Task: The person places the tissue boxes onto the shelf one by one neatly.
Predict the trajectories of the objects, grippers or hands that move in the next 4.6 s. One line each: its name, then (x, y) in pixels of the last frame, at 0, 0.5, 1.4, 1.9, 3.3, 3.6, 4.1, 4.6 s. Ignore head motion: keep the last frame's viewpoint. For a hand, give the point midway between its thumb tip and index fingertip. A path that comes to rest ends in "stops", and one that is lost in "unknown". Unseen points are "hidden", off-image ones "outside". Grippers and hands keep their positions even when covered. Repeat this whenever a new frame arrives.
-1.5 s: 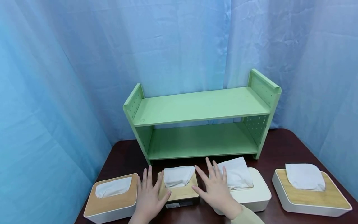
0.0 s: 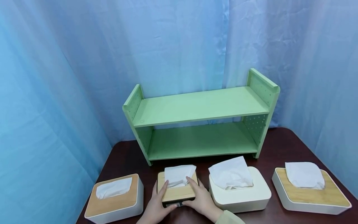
dark tissue box with wooden lid: (178, 188) (178, 187) (177, 169) (178, 158) (177, 151) stops
left hand: (176, 190) (175, 189) (173, 171) (174, 160) (173, 152) (172, 151) (174, 159) (175, 164)
right hand: (187, 189) (188, 188) (188, 170) (187, 159) (190, 151) (189, 150) (189, 155) (187, 165)

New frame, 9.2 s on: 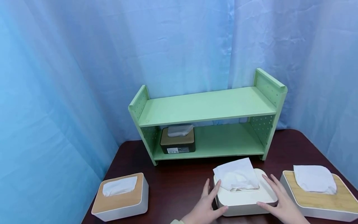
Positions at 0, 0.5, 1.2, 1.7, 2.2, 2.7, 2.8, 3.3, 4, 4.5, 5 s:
all-white tissue box: (245, 191) (245, 192) (243, 191) (243, 190) (235, 174) (228, 166) (227, 165) (227, 161) (227, 154) (226, 148) (226, 145)
left hand: (226, 190) (230, 192) (230, 193) (229, 192) (221, 178) (216, 172) (216, 170) (216, 165) (215, 155) (214, 147) (212, 144)
right hand: (261, 185) (257, 190) (256, 193) (255, 192) (247, 176) (241, 171) (240, 169) (239, 164) (238, 154) (237, 147) (236, 145)

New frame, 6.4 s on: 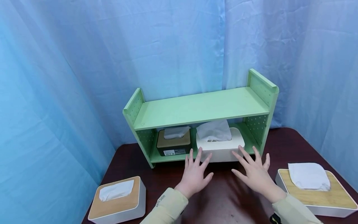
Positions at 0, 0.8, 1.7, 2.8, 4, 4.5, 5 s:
all-white tissue box: (220, 142) (220, 137) stops
left hand: (215, 162) (216, 152) unknown
right hand: (234, 160) (233, 149) (232, 146) (230, 163) (224, 176) (215, 174) (198, 170)

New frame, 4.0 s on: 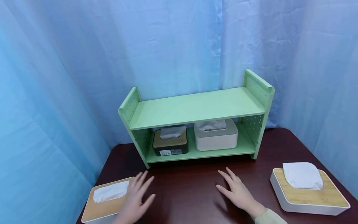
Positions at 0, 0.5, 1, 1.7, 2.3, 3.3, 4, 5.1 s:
white tissue box with orange-toned wooden lid: (111, 201) (111, 201) (114, 200) (116, 199) (132, 197) (155, 194) (166, 191) (187, 190)
left hand: (158, 184) (113, 189) (105, 197) (108, 199) (125, 198) (148, 193) (160, 190) (179, 190)
right hand: (220, 176) (212, 174) (194, 170) (164, 188) (164, 197) (169, 196) (180, 193) (201, 192)

